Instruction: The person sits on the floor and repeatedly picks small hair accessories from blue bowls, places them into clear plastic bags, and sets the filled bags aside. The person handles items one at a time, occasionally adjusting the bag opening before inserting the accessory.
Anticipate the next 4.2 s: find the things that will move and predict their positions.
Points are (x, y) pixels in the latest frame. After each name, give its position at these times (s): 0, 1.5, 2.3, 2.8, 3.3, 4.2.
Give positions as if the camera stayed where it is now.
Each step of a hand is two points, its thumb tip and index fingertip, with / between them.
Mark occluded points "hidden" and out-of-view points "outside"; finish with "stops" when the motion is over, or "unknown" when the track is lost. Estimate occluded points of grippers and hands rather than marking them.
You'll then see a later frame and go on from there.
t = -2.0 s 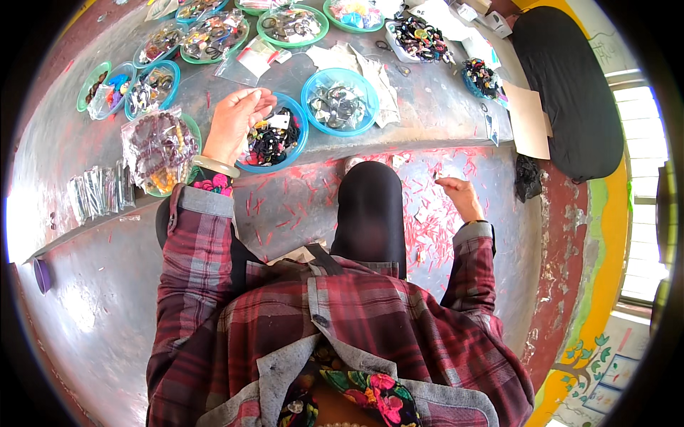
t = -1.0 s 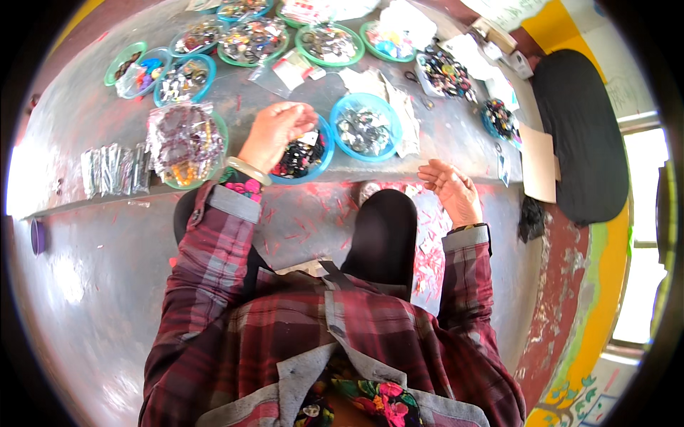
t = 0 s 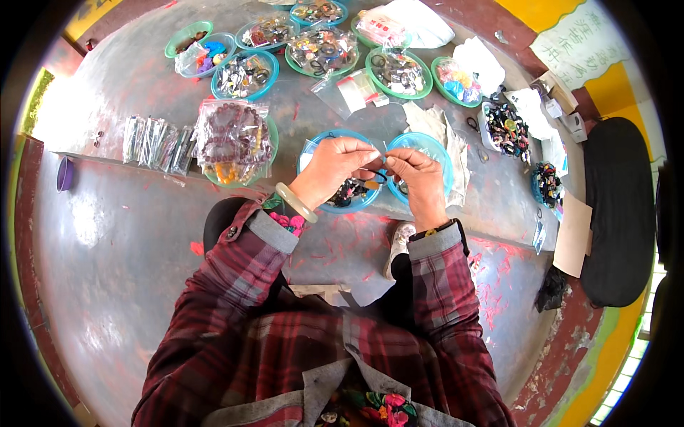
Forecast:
black hair tie with yellow charm in a clear bag: (375, 176) (371, 173) (374, 172) (372, 171) (369, 174) (411, 168)
left hand: (370, 153)/(375, 153) (362, 145)/(369, 146) (365, 145)/(376, 148) (370, 151)/(373, 155) (364, 157)/(366, 160) (344, 131)/(346, 136)
right hand: (390, 159)/(388, 156) (396, 156)/(392, 140) (390, 152)/(386, 151) (380, 162)/(380, 164) (378, 167)/(374, 164) (441, 166)/(437, 168)

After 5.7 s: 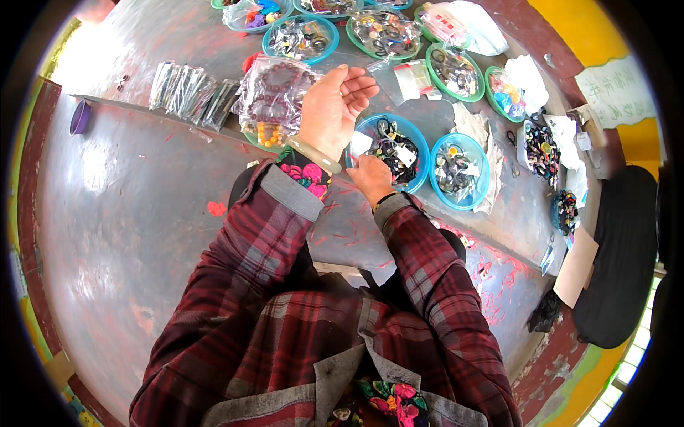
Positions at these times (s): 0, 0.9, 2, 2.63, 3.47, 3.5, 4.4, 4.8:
small clear plastic bag with red strip: hidden hidden (384, 147) (429, 199) (436, 132) (436, 132) (421, 123) (415, 121)
left hand: (342, 67)/(359, 73) (341, 70)/(358, 75) (350, 73)/(366, 80) (425, 186)/(435, 168) (422, 120)/(426, 121) (422, 121)/(427, 122) (413, 127)/(416, 132) (413, 128)/(411, 132)
right hand: (349, 171)/(360, 166) (351, 156)/(362, 162) (391, 133)/(390, 137) (431, 193)/(432, 194) (441, 147)/(434, 145) (442, 147)/(436, 145) (425, 138)/(426, 141) (418, 140)/(417, 138)

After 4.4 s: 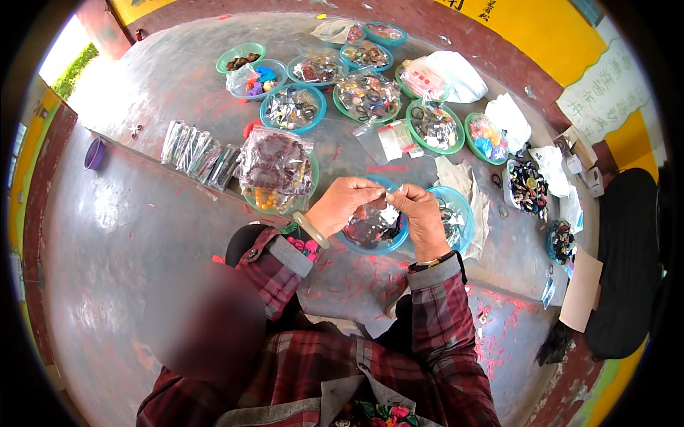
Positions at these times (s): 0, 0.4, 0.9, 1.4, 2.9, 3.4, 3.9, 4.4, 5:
small clear plastic bag with red strip: (387, 184) (382, 183) (387, 185) (384, 184) (376, 188) (386, 200) (397, 183) stops

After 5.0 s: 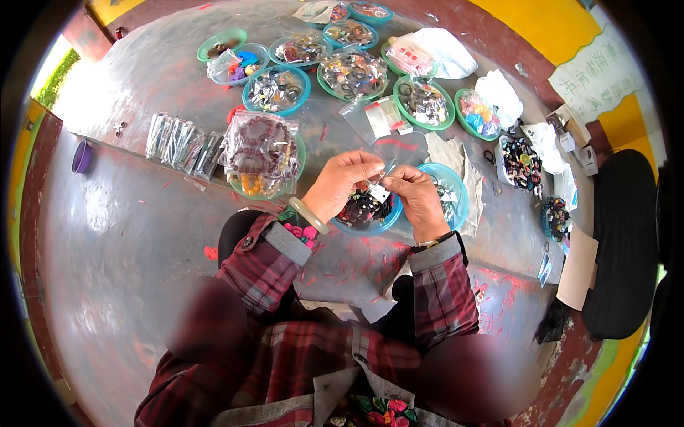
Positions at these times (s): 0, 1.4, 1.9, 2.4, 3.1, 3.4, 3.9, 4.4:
left hand: (374, 165)/(380, 166) (377, 171)/(379, 173) (378, 173)/(378, 172) (377, 165)/(379, 168) (374, 167)/(370, 164) (370, 161)/(364, 160) (366, 153)/(372, 160) (382, 165)/(388, 165)
right hand: (387, 180)/(391, 182) (389, 178)/(394, 177) (387, 179)/(391, 179) (391, 175)/(396, 174) (417, 166)/(418, 159) (424, 158)/(414, 159) (389, 171)/(384, 173) (399, 170)/(406, 175)

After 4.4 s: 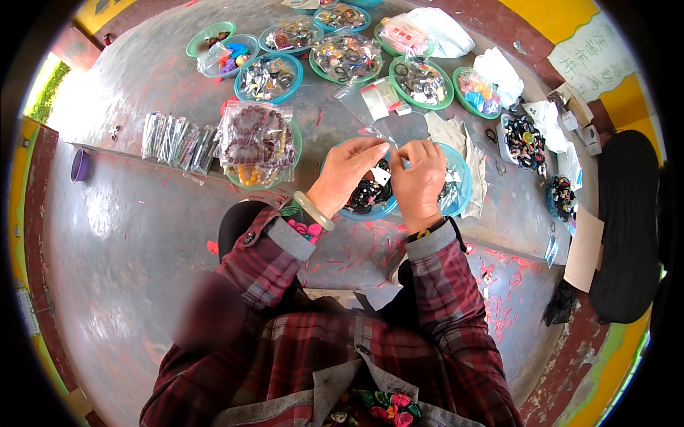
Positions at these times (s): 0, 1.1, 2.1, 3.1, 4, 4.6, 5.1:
small clear plastic bag with red strip: (385, 141) (380, 158) (377, 159) (367, 166) (355, 174) (365, 170) (357, 176)
left hand: (379, 146)/(386, 146) (369, 169)/(365, 167) (361, 143)/(369, 143) (365, 159)/(366, 157) (355, 165)/(355, 160) (367, 168)/(363, 167) (363, 167)/(357, 161)
right hand: (397, 152)/(405, 156) (387, 159)/(389, 158) (399, 152)/(384, 155) (363, 189)/(363, 182) (365, 189)/(366, 186) (363, 193)/(361, 188) (360, 197)/(358, 195)

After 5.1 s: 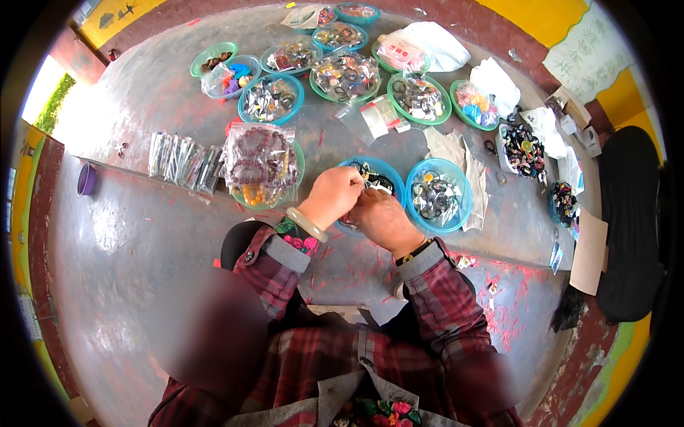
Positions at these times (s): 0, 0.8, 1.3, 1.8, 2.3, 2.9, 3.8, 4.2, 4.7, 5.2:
small clear plastic bag with red strip: (358, 194) (358, 188) (369, 181) (373, 181) (370, 180) (377, 182) (366, 172) (346, 151) (344, 152) (352, 153)
left hand: (364, 185)/(358, 180) (365, 172)/(370, 168) (374, 181)/(374, 179) (363, 178)/(379, 169) (361, 185)/(365, 173) (368, 173)/(374, 173) (363, 167)/(364, 161) (339, 145)/(338, 143) stops
right hand: (361, 215)/(360, 213) (369, 204)/(366, 196) (372, 197)/(372, 190) (372, 200)/(369, 192) (388, 177)/(380, 175) (395, 177)/(382, 180) (373, 188)/(365, 181) (382, 176)/(379, 172) (372, 205)/(371, 202) (378, 207)/(378, 204)

